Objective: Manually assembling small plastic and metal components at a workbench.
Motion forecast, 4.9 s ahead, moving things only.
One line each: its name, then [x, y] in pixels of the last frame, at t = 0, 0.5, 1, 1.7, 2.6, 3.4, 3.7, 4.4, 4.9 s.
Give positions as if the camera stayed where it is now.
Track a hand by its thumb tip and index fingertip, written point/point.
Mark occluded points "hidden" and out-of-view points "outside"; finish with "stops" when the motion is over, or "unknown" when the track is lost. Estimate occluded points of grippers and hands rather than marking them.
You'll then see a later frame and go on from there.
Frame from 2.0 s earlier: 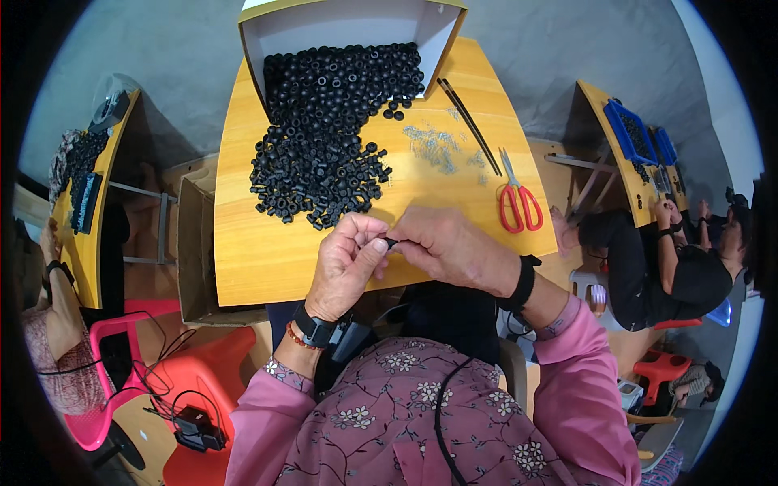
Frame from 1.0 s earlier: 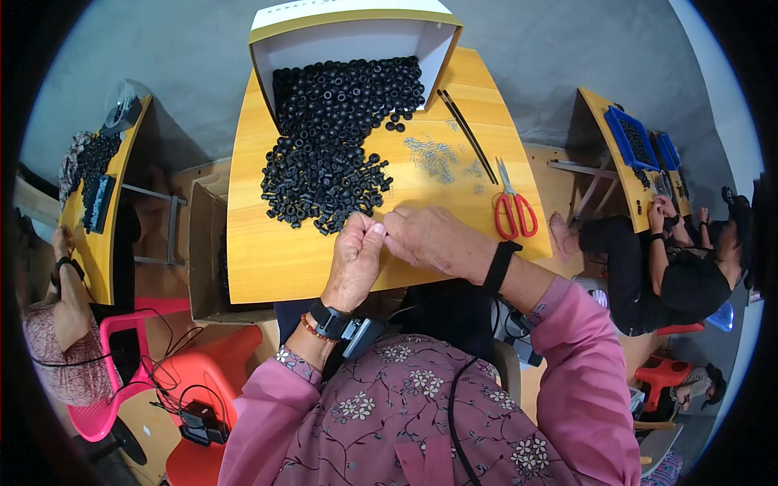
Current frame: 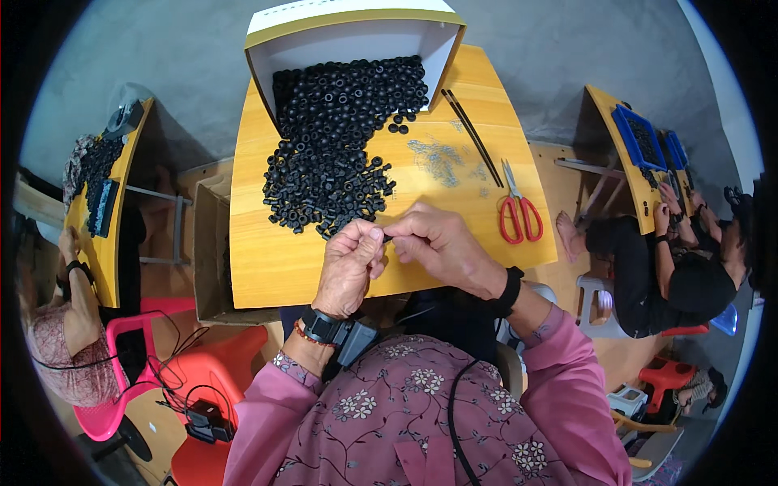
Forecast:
round black plastic cap: [384, 237] [381, 237] [381, 237] [385, 248] [392, 244] [394, 246] [394, 248] stops
left hand: [375, 228]/[379, 239] [368, 229]/[377, 234] [372, 231]/[376, 230] [381, 241]/[384, 245] [384, 240]/[387, 243] [391, 247]/[392, 250] [396, 249]/[395, 254] stops
right hand: [398, 246]/[390, 234] [394, 233]/[385, 228] [392, 234]/[385, 230] [393, 243]/[393, 242] [389, 260]/[402, 244] [391, 267]/[406, 250] [394, 271]/[403, 251] [397, 268]/[407, 252] [398, 267]/[409, 253]

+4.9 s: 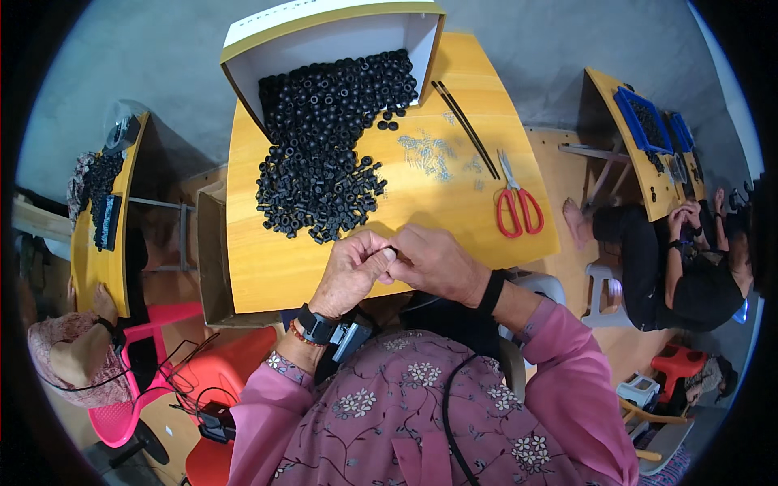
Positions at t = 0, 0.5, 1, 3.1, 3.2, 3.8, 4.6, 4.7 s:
right hand: [392, 267]/[402, 253] [390, 271]/[385, 245] [389, 268]/[402, 249] [394, 263]/[390, 244] [394, 263]/[390, 245] [400, 250]/[396, 236] [402, 240]/[394, 233] [402, 239]/[395, 233]

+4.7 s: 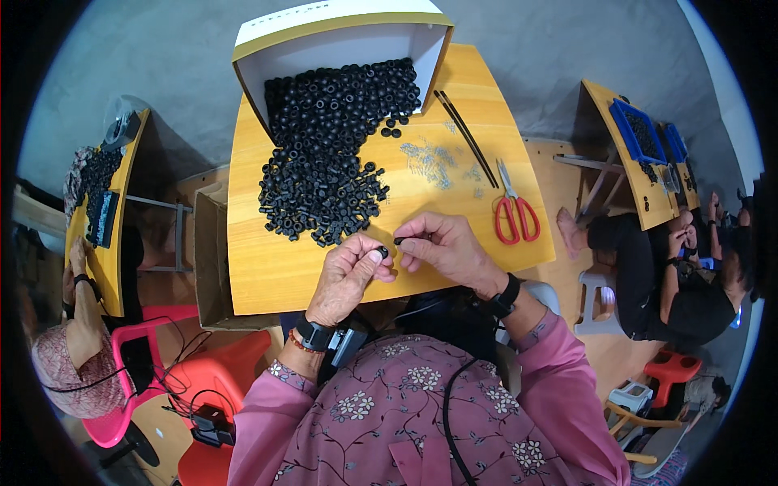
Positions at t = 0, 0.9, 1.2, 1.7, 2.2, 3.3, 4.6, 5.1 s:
small black plastic insert: [397, 241] [388, 222] [385, 215] stops
small black plastic insert: hidden [387, 189] [387, 189] [389, 190] [396, 201] [386, 245] stops
right hand: [404, 243]/[397, 238] [399, 210]/[396, 205] [397, 183]/[394, 181] [400, 191]/[392, 188] [402, 207]/[401, 201] [393, 247]/[385, 240] [386, 256]/[381, 246] [393, 256]/[385, 245]

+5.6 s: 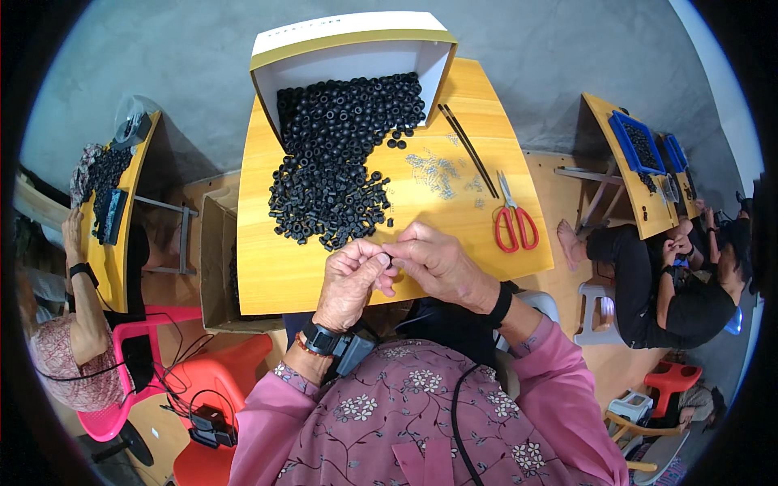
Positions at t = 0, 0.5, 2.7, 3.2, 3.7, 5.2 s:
right hand: [399, 262]/[385, 248] [385, 274]/[401, 261] [382, 268]/[395, 253] [379, 264]/[393, 253] [381, 273]/[393, 259] [384, 286]/[393, 264]

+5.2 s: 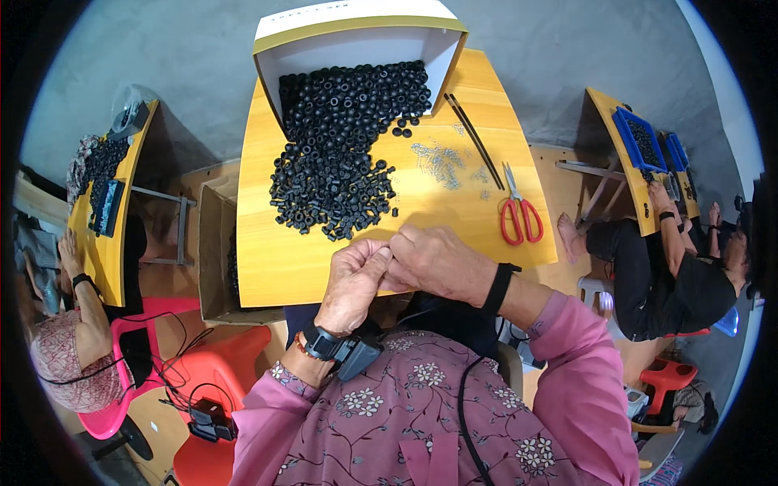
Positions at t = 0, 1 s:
left hand: [388, 247]/[398, 253] [201, 256]/[193, 252]
right hand: [391, 276]/[400, 253] [426, 144]/[425, 131]

